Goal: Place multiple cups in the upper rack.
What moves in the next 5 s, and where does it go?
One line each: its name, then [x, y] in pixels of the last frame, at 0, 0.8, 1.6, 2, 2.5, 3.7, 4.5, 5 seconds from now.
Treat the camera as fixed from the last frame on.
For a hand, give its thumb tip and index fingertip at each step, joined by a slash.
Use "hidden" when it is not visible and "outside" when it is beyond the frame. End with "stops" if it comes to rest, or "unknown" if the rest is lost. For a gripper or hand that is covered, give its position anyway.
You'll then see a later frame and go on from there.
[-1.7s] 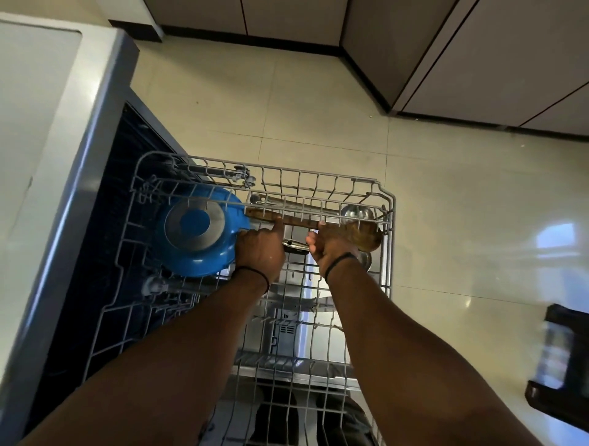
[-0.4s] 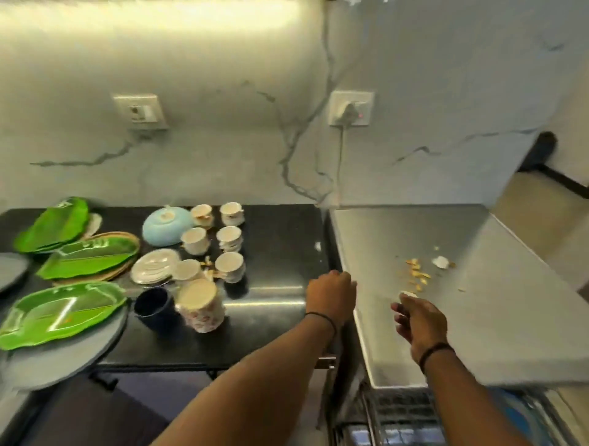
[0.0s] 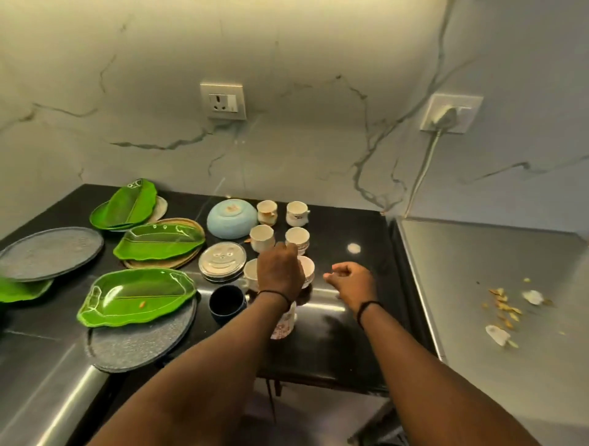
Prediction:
small white teacup: [305, 270] [310, 264] outside outside outside hidden hidden hidden
left hand: [295, 261]/[293, 256] [301, 268]/[302, 253] outside outside outside outside [286, 259]/[281, 256] [251, 269]/[237, 264]
right hand: [322, 278]/[329, 271] [303, 275]/[315, 259] outside outside outside outside [292, 313]/[300, 283] [273, 282]/[285, 269]

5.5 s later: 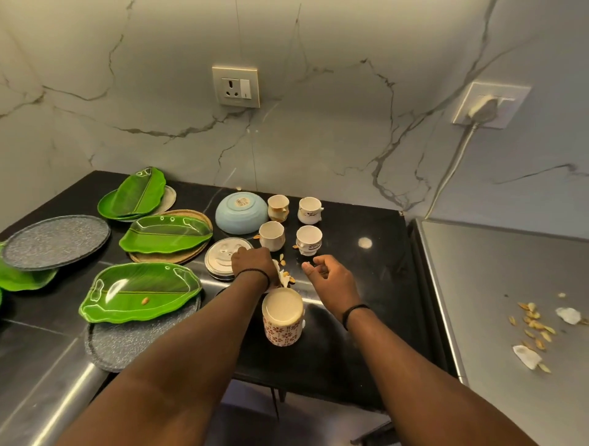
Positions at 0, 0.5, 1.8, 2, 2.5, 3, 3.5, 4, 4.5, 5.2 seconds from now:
small white teacup: [274, 270] [324, 249] outside outside outside outside outside stops
left hand: [276, 279]/[263, 261] [328, 251]/[319, 233] outside outside outside outside outside outside [348, 245]/[344, 226] [323, 242]/[317, 224]
right hand: [305, 262]/[312, 261] [331, 253]/[336, 245] outside outside outside outside outside outside [369, 267]/[381, 248] [339, 249]/[347, 237]

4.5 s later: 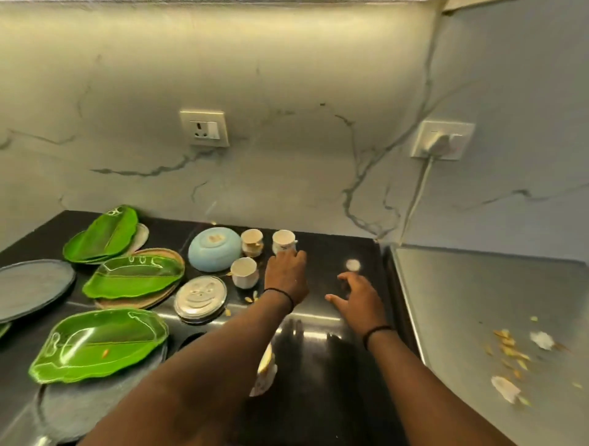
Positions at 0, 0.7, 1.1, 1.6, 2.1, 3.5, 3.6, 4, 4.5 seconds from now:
small white teacup: [318, 288] [279, 269] [332, 250] [571, 417] outside outside outside outside outside
left hand: [305, 277]/[302, 258] [285, 274]/[280, 256] [329, 254]/[325, 248] [552, 443]/[549, 403] outside outside outside outside [505, 359]/[499, 346]
right hand: [326, 298]/[337, 278] [300, 281]/[308, 267] [333, 258]/[340, 249] [575, 421]/[584, 418] outside outside outside outside [514, 388]/[524, 374]

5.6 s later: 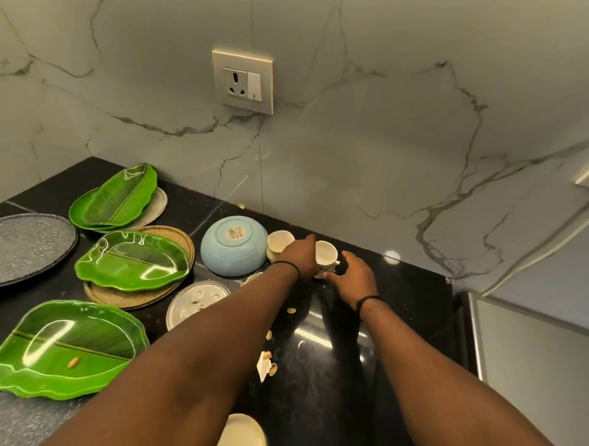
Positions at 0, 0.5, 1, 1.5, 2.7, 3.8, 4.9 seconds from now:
small white teacup: [324, 257] [330, 257] [428, 330] outside outside outside hidden
left hand: [319, 268]/[314, 243] [333, 271]/[323, 241] [422, 339]/[409, 328] outside outside outside outside
right hand: [322, 275]/[343, 251] [328, 275]/[335, 253] [433, 330]/[440, 321] outside outside outside outside

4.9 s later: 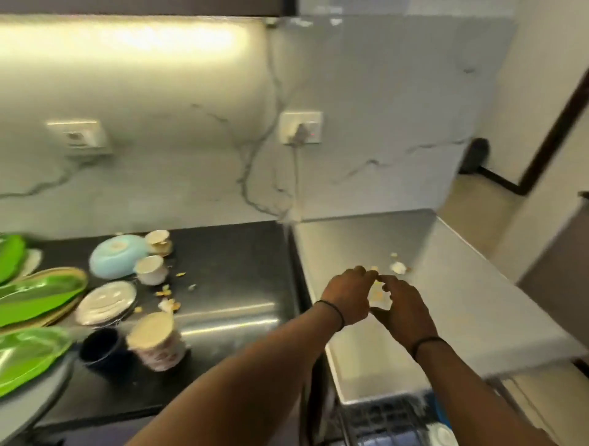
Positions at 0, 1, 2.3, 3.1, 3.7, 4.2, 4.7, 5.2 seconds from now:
small white teacup: [151, 269] [105, 265] [419, 324] outside outside outside outside outside
left hand: [365, 300]/[374, 272] [128, 274]/[113, 260] [410, 336]/[422, 314] outside outside outside outside [316, 379]/[317, 363]
right hand: [370, 311]/[376, 281] [128, 288]/[133, 271] [413, 341]/[433, 317] outside outside outside outside [320, 374]/[321, 367]

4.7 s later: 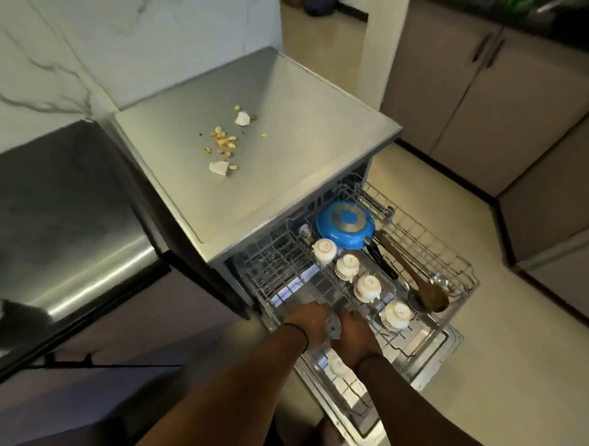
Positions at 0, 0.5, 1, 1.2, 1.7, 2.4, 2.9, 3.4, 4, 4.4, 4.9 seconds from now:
small white teacup: [338, 365] [338, 365] [338, 365] [338, 365] [338, 365] [338, 365] [338, 365] [343, 350] [350, 333] [381, 315] [372, 325]
left hand: [325, 330]/[327, 304] [162, 244]/[161, 229] outside outside outside outside [264, 270]/[266, 255] [327, 350]/[329, 336] [343, 334]/[346, 320] [371, 318]/[379, 310] [370, 329]/[371, 325]
right hand: [330, 337]/[335, 313] [170, 238]/[169, 231] outside outside outside outside [270, 273]/[276, 265] [338, 367]/[332, 333] [341, 344]/[348, 320] [368, 321]/[383, 313] [365, 331]/[378, 316]

